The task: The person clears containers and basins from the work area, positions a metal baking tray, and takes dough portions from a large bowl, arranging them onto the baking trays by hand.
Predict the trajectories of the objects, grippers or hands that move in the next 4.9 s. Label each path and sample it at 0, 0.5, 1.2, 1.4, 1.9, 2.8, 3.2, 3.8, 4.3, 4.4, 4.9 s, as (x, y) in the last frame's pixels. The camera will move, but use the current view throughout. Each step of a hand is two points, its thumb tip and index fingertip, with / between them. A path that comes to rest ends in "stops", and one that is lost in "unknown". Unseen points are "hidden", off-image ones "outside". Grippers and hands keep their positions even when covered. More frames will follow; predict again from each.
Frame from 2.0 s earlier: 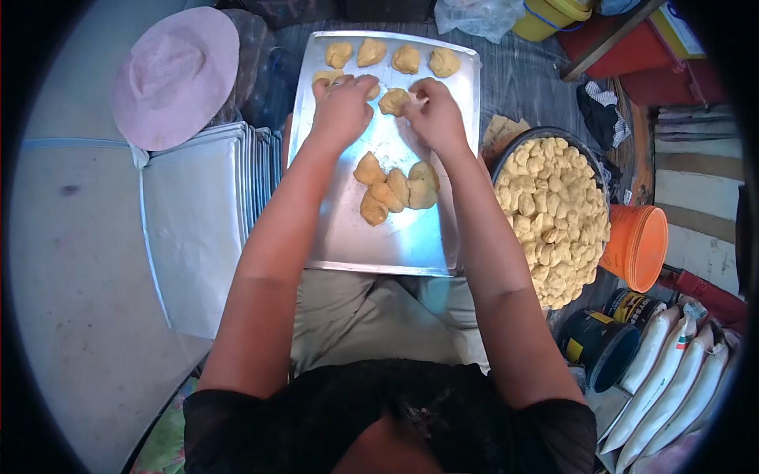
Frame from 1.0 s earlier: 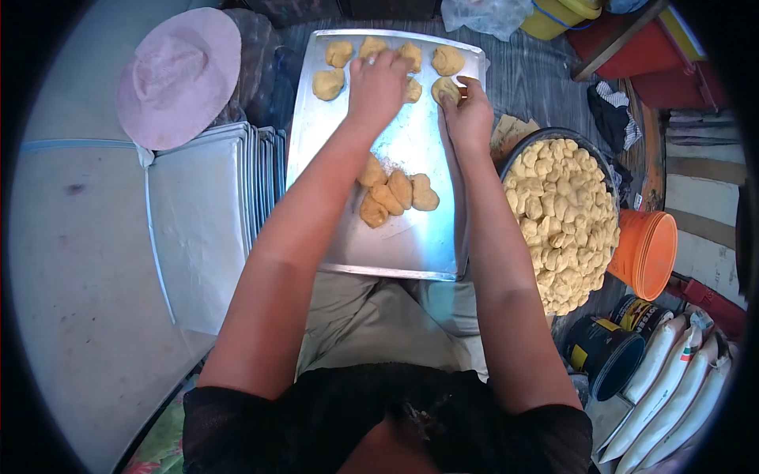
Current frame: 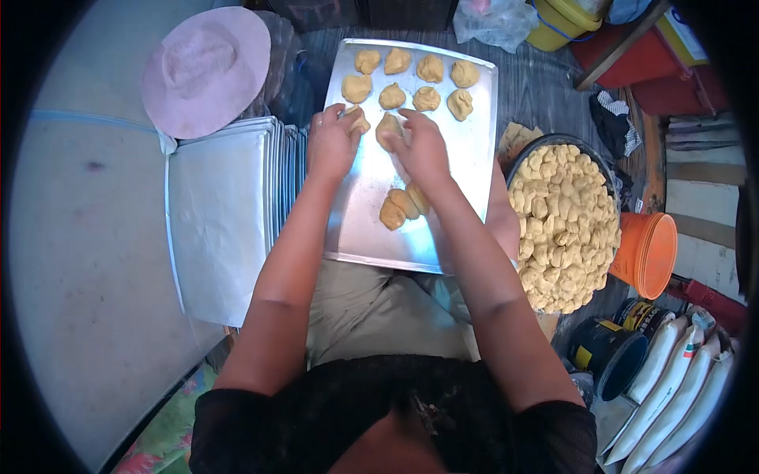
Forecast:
dough piece: (417, 197) (413, 134) (423, 140) stops
dough piece: (404, 203) (404, 203) (453, 144) stops
dough piece: (391, 214) (391, 214) (356, 193) (348, 169) (368, 178) (347, 172) stops
clump of dough pieces: hidden hidden hidden hidden (572, 252) (486, 228) (410, 226) (414, 223) (420, 234) (407, 234) hidden
left hand: (358, 127)/(352, 108) (395, 146)/(396, 133) (363, 191)/(351, 174) (351, 174)/(344, 157) (439, 238)/(448, 215) (358, 194)/(348, 173) (388, 229)/(388, 209) (389, 177)/(395, 165) (410, 230)/(416, 205) (392, 246)/(395, 220) (344, 237)/(349, 211)
right hand: (386, 136)/(402, 115) (414, 151)/(422, 133) (423, 189)/(430, 163) (515, 201)/(537, 181) (557, 251)/(586, 238) (476, 244)/(494, 216) (411, 214)/(421, 179) (435, 210)/(447, 185) (443, 218)/(456, 192) (417, 249)/(426, 220) (411, 246)/(429, 217)

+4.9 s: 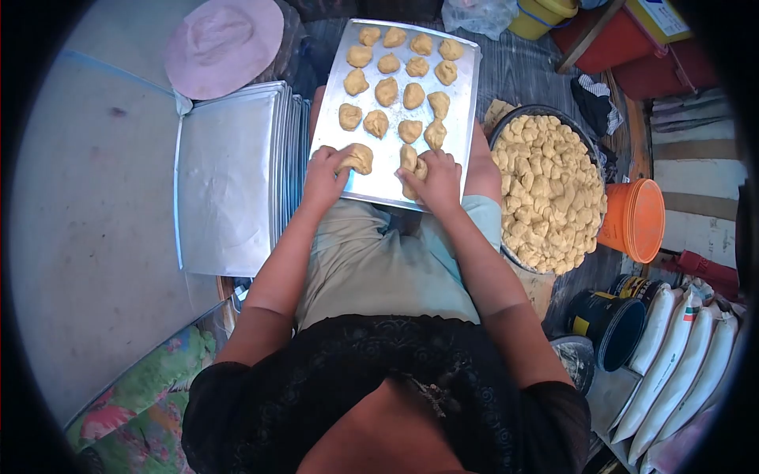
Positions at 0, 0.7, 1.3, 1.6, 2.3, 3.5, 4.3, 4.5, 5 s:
left hand: (343, 172)/(349, 149) (358, 168)/(361, 155) (420, 213)/(423, 196) (462, 219)/(470, 199) (388, 179)/(391, 160) (361, 155)/(361, 145) (376, 142)/(376, 126) (375, 156)/(377, 140) (406, 191)/(412, 169)
right hand: (404, 179)/(419, 154) (399, 182)/(410, 143) (442, 201)/(445, 172) (471, 203)/(473, 181) (424, 190)/(418, 173) (379, 148)/(376, 143) (420, 143)/(424, 119) (430, 150)/(434, 129) (432, 156)/(437, 134)

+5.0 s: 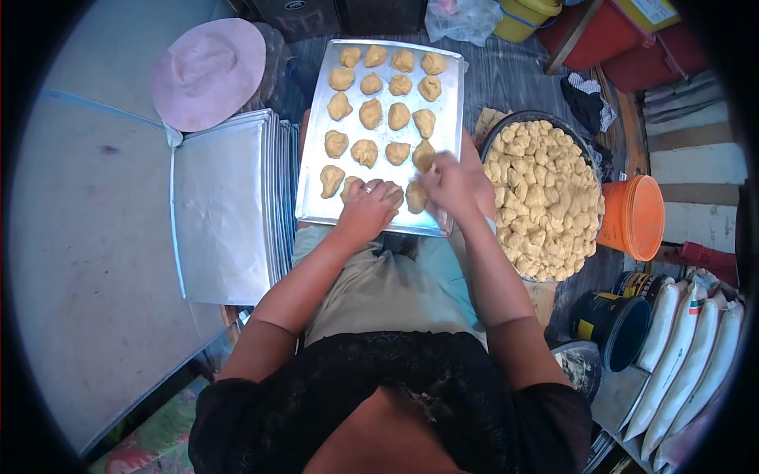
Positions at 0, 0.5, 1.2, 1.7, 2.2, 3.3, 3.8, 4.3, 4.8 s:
metal baking tray: (383, 132) (383, 132) (383, 132) (366, 138) (364, 148) (364, 148) hidden hidden hidden
metal baking tray: (219, 204) (219, 204) (219, 204) (219, 204) (227, 219) (314, 155) (389, 128) stops
left hand: (396, 215)/(400, 193) (373, 124)/(377, 109) (348, 86)/(342, 70) (261, 236)/(240, 222) (234, 295)/(215, 304) (221, 183)/(231, 181) (311, 119)/(309, 112) (334, 113)/(311, 95) (436, 127)/(424, 95)
right hand: (420, 178)/(423, 155) (419, 128)/(429, 108) (421, 97)/(431, 78) (286, 221)/(287, 205) (271, 259)/(278, 242) (390, 165)/(379, 149) (453, 146)/(465, 126) (439, 112)/(463, 79) (514, 130)/(546, 117)

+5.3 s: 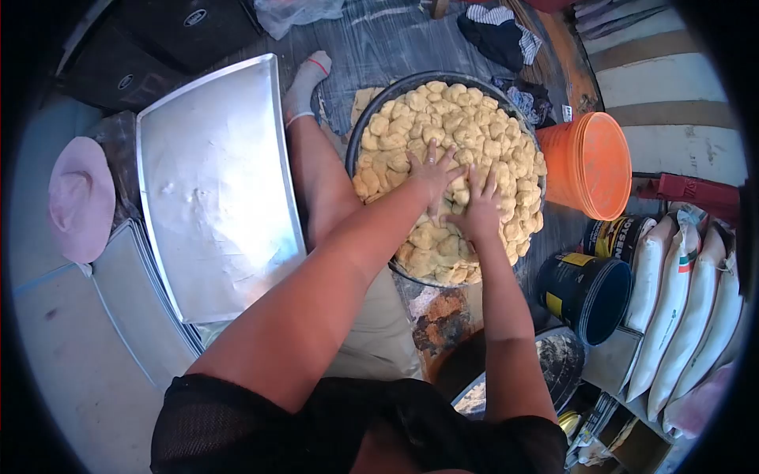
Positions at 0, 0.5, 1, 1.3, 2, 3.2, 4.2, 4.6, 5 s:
clump of dough pieces: (460, 190) (469, 184) (249, 219) (212, 233) (220, 240) stops
dough piece: hidden hidden hidden hidden hidden (205, 98) (187, 109) (186, 113) (199, 106)
dough piece: hidden hidden hidden hidden hidden (236, 185) (185, 161) (176, 161) (152, 169)
dough piece: hidden hidden hidden hidden hidden hidden (179, 214) (179, 214) (171, 171)
left hand: (431, 215)/(465, 168) (455, 187)/(466, 168) (233, 251)/(203, 210) (184, 263)/(178, 228) (152, 141)/(148, 131) (201, 118)/(206, 98) (149, 143)/(141, 133) (167, 165)/(161, 148) (145, 174)/(141, 160)
right hand: (446, 214)/(468, 170) (472, 197)/(477, 167) (239, 255)/(212, 221) (221, 271)/(189, 236) (164, 125)/(172, 101) (229, 106)/(241, 76) (170, 157)/(176, 134) (180, 139)/(175, 119) (169, 180)/(169, 165)

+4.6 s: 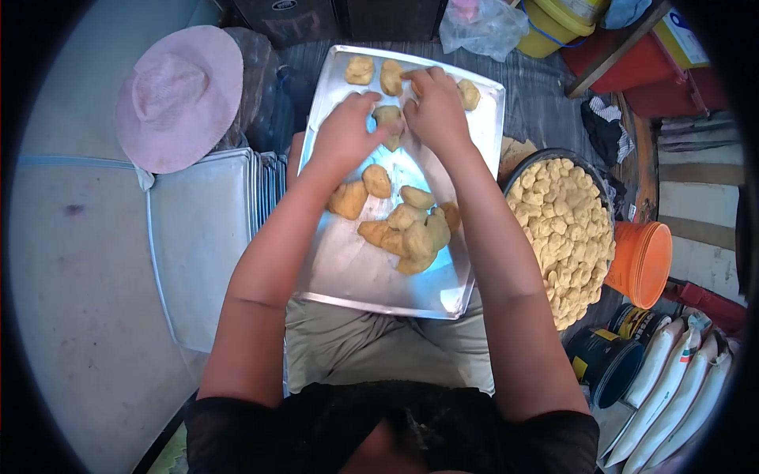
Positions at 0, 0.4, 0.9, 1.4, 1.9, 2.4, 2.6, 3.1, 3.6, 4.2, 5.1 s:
clump of dough pieces: (407, 230) (407, 230) (407, 230) (407, 230) (418, 240) (397, 257) (397, 257) (397, 257) (397, 257) hidden hidden
dough piece: (388, 123) (353, 113) stops
dough piece: (377, 181) (387, 131) stops
dough piece: (347, 199) (347, 199) (384, 164) (423, 132) stops
dough piece: hidden hidden hidden hidden hidden hidden hidden (408, 248) (430, 217) (454, 182) (454, 182)
dough piece: hidden hidden hidden hidden hidden (360, 258) (360, 258) (360, 258) (360, 258) (351, 253) (336, 231)
dough piece: hidden hidden hidden hidden hidden hidden hidden hidden (423, 246) (417, 232) (367, 224)
dough piece: hidden hidden hidden hidden hidden hidden (415, 272) (415, 272) (415, 272) (415, 272) (451, 240)
left hand: (385, 122)/(379, 99) (346, 113)/(344, 95) (379, 128)/(380, 109) (415, 141)/(426, 127) (422, 223)/(421, 201) (335, 177)/(332, 159) (342, 176)/(333, 149) (387, 188)/(385, 175) (371, 191)/(371, 169) (354, 268)/(352, 241) (351, 235)/(350, 214)
right hand: (406, 105)/(408, 82) (383, 139)/(386, 124) (389, 173)/(377, 150) (458, 146)/(473, 133) (443, 223)/(445, 203) (378, 184)/(376, 164) (397, 197)/(403, 170) (406, 257)/(403, 233) (437, 209)/(442, 174) (413, 242)/(420, 224) (450, 254)/(463, 240)

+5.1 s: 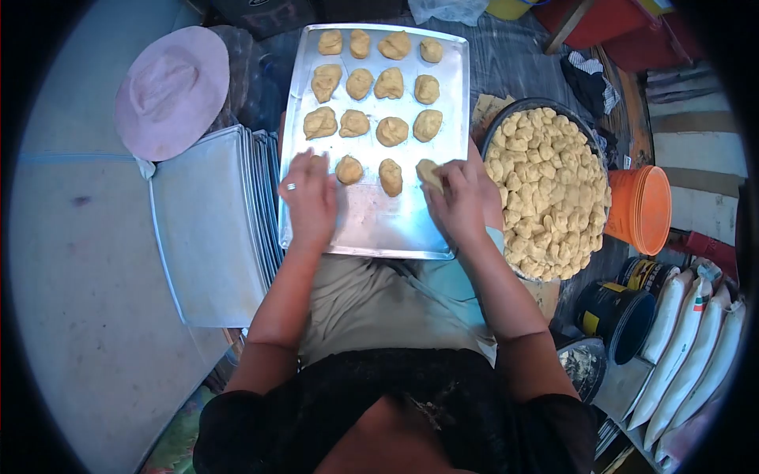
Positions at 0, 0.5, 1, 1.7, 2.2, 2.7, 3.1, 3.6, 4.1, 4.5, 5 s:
clump of dough pieces: hidden hidden (527, 200) (532, 187) (555, 193) (474, 194) (353, 223) (382, 221) hidden hidden hidden
left hand: (331, 176)/(328, 156) (385, 194)/(385, 172) (393, 198)/(398, 176) (374, 134)/(368, 115) (380, 97)/(381, 78) (358, 88)/(365, 66) (333, 213)/(334, 201) (342, 218)/(334, 202) (397, 233)/(394, 208) (334, 224)/(318, 201) (318, 218)/(301, 196)
right hand: (429, 187)/(439, 172) (438, 178)/(440, 167) (512, 209)/(521, 190) (529, 186)/(540, 175) (563, 184)/(551, 172) (472, 185)/(464, 155) (345, 216)/(351, 193) (378, 213)/(387, 194) (414, 229)/(424, 213) (380, 238)/(386, 209) (366, 234)/(359, 206)

